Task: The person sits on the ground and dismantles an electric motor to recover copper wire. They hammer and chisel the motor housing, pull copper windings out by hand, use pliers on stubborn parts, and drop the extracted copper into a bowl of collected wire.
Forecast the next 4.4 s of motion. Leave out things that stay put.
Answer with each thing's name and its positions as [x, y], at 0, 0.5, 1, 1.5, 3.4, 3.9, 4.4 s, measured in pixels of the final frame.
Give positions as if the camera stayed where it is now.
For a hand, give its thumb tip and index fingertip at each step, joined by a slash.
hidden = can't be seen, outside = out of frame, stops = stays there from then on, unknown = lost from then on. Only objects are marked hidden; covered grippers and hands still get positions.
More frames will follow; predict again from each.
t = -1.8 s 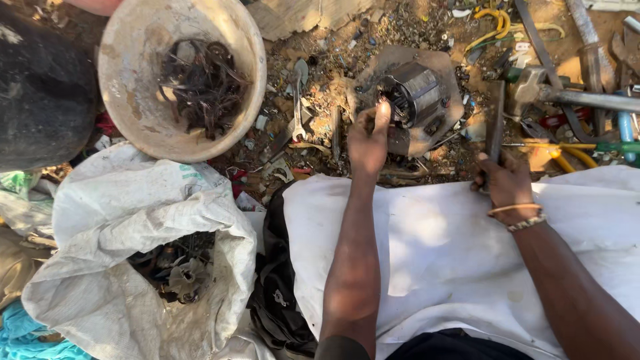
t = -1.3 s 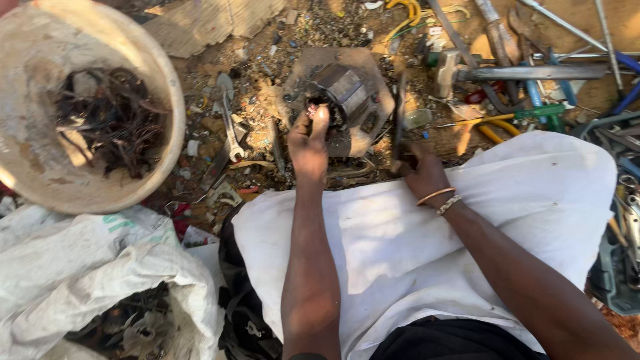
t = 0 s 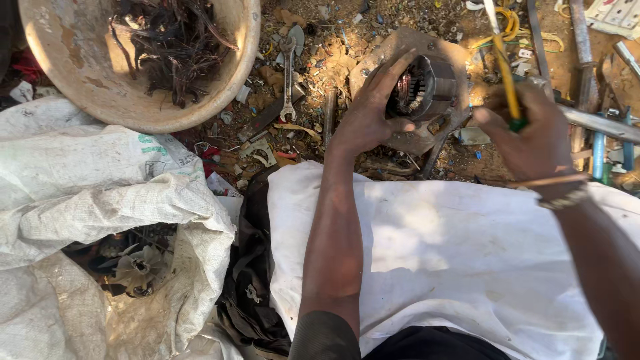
cylindrical motor stator with copper windings: [424, 86] [415, 92] [426, 86] [425, 86] [427, 88] [414, 89] [411, 89]
screwdriver with green handle and yellow shaft: [506, 75] [462, 57] [485, 133] [492, 124] [489, 86] hidden hidden
left hand: [416, 133]/[415, 53] [413, 129]/[410, 69] [418, 126]/[415, 58] [417, 122]/[418, 66] [416, 111]/[393, 71] [403, 102]/[398, 119] [403, 101]/[399, 112]
right hand: [471, 111]/[491, 95] [448, 102]/[469, 67] [506, 157]/[513, 136] [512, 146]/[512, 128] [466, 130]/[492, 103] [415, 101]/[417, 61] [416, 100]/[430, 56]

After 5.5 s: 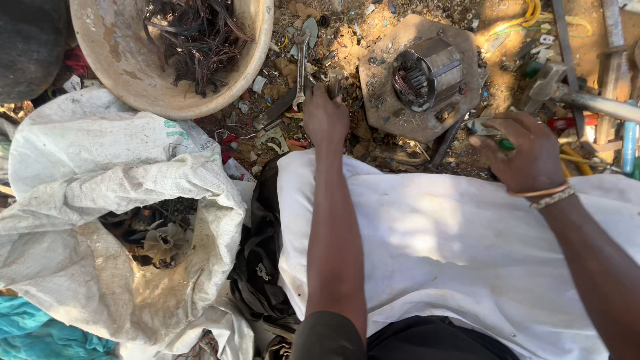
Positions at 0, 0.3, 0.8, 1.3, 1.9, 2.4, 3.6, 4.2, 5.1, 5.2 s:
screwdriver with green handle and yellow shaft: [512, 146] [543, 146] stops
thick steel punch chisel: [335, 95] [443, 93] [440, 73] [448, 75] [432, 76] [453, 70] [537, 83] hidden hidden hidden
silver open-ended wrench: [301, 70] [301, 70] [301, 70] [301, 70] [301, 70] [301, 70] [301, 70] [301, 70] [301, 70] [298, 53]
left hand: [339, 101]/[328, 90] [420, 109]/[425, 92] [424, 112]/[410, 59] [419, 116]/[407, 64] [422, 109]/[407, 56] [420, 113]/[405, 58] [405, 93]/[396, 88] [405, 93]/[410, 90] [323, 71]/[321, 71] [309, 66]/[298, 69]
right hand: [471, 141]/[484, 120] [417, 124]/[430, 92] [429, 77]/[477, 31] [434, 90]/[451, 63] [435, 71]/[444, 59] [444, 76]/[480, 42] [529, 96]/[551, 73] [447, 130]/[489, 77] [408, 121]/[440, 45] [405, 125]/[435, 42]

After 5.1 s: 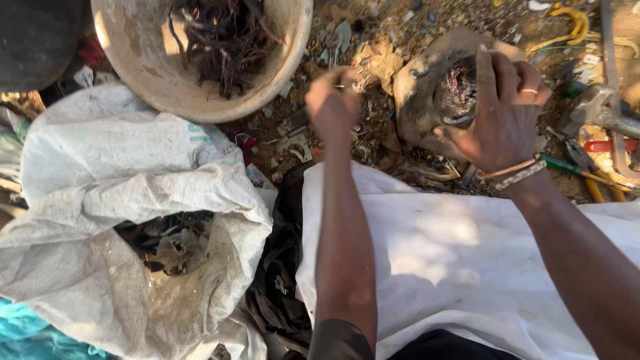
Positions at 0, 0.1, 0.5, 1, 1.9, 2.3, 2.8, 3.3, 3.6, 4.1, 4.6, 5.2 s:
cylindrical motor stator with copper windings: [468, 92] [467, 93] [477, 91] [477, 91] [475, 94] [476, 95] [476, 102] [489, 99] [480, 100] [482, 90] [479, 87] [475, 90]
silver open-ended wrench: [337, 55] [336, 61] [345, 72] [631, 79] [531, 70] [504, 58] [505, 62] [506, 65] [580, 62] [581, 76] [526, 83] [515, 86]
hammer with metal handle: [618, 118] [618, 118] [618, 118] [618, 118] [618, 118] [618, 118] [618, 118] [618, 118] outside outside outside outside
left hand: [351, 78]/[349, 76] [335, 71]/[323, 72] [326, 84]/[320, 86] [468, 99]/[471, 92] [418, 50]/[439, 59] [424, 58]/[451, 67] [485, 86]/[493, 62] [515, 80]/[501, 60] [509, 90]/[502, 70] [505, 83]/[498, 58] [513, 79]/[498, 71] [513, 81]/[493, 73]
right hand: [439, 135]/[485, 60] [436, 139]/[481, 57] [488, 170]/[523, 144] [529, 121]/[590, 63] [545, 92]/[543, 80] [518, 90]/[517, 82] [495, 103]/[488, 74] [546, 158]/[564, 146] [605, 142]/outside outside outside outside

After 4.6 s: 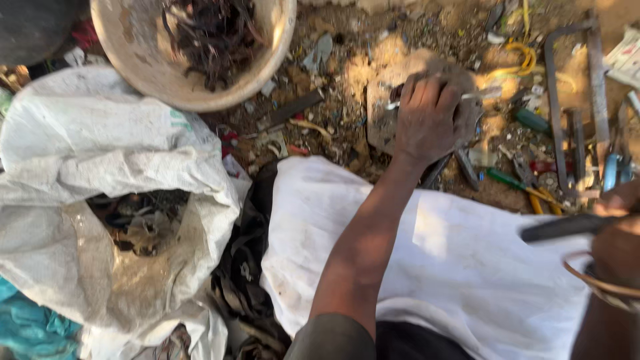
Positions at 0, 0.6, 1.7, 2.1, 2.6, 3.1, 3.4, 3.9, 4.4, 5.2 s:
silver open-ended wrench: [445, 99] [438, 105] [444, 96] [437, 96] [438, 97] [434, 93] [454, 111] [434, 107] stops
hammer with metal handle: [595, 224] [575, 205] [519, 162] [515, 181] [465, 149] [542, 185] [508, 158] [560, 185] [532, 181] [552, 204]
left hand: [467, 101]/[455, 93] [467, 103]/[451, 95] [472, 99]/[460, 83] [471, 102]/[451, 84] [464, 101]/[445, 85] [476, 101]/[452, 80] [480, 129]/[477, 108] [468, 120]/[458, 94] [465, 121]/[452, 97] [472, 130]/[451, 92]
right hand: [611, 173]/[598, 178] [578, 168]/[568, 181] [532, 161]/[529, 168] [559, 159]/[545, 174] [488, 162]/[495, 172] [580, 170]/[573, 177] [549, 161]/[545, 172] [611, 175]/[602, 166] [613, 179]/[586, 190] [592, 197]/[582, 200]

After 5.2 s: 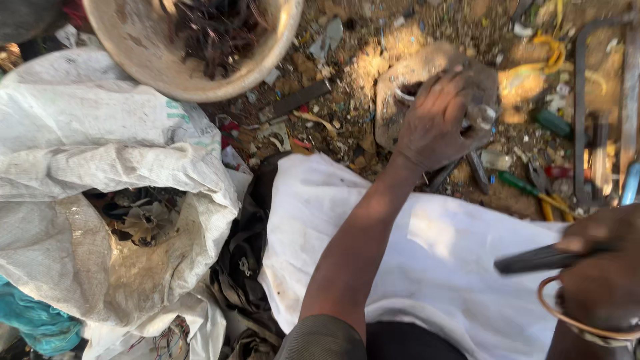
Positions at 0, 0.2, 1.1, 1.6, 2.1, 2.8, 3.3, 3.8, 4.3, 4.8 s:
silver open-ended wrench: [446, 105] [437, 109] [450, 103] [446, 103] [438, 100] [444, 111] [442, 113] [440, 116] [443, 128] [437, 129]
hammer with metal handle: [590, 250] [497, 182] [559, 203] [599, 252] [569, 225] [587, 257] [565, 251] [566, 271] [558, 283] [480, 208]
left hand: [489, 130]/[469, 88] [490, 136]/[472, 95] [488, 130]/[478, 93] [489, 129]/[476, 96] [483, 124]/[458, 80] [493, 132]/[464, 85] [492, 133]/[462, 83] [466, 157]/[463, 82] [452, 141]/[467, 73] [426, 145]/[458, 72]
right hand: [616, 215]/[603, 216] [512, 187]/[516, 192] [548, 191]/[551, 195] [629, 214]/[617, 218] [572, 198]/[571, 200] [605, 225]/[595, 226] [616, 251]/[594, 233] [622, 261]/[596, 259] [619, 275]/[596, 275] [474, 197]/[473, 203]

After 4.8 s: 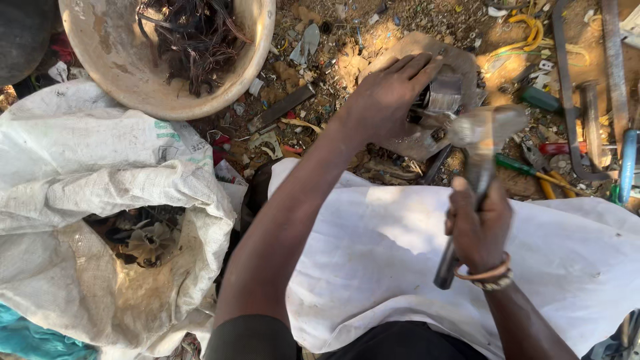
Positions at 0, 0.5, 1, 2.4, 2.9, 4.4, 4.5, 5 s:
silver open-ended wrench: [425, 118] [418, 124] [430, 125] [426, 128] [426, 128] [426, 128] [390, 169] [412, 186]
hammer with metal handle: [474, 190] [498, 203] [521, 230] [574, 260] [567, 269] [509, 197] [511, 188] [500, 176]
left hand: [415, 135]/[436, 59] [416, 133]/[432, 56] [440, 123]/[447, 56] [458, 43]/[441, 63] [450, 46]/[434, 64] [375, 129]/[385, 128] [380, 161]/[388, 161] [389, 158]/[416, 189]
right hand: [466, 179]/[467, 186] [479, 188]/[485, 190] [519, 217]/[511, 224] [613, 225]/[593, 237] [633, 239]/[595, 251] [494, 180]/[500, 178] [496, 172]/[500, 169] [439, 201]/[463, 169]

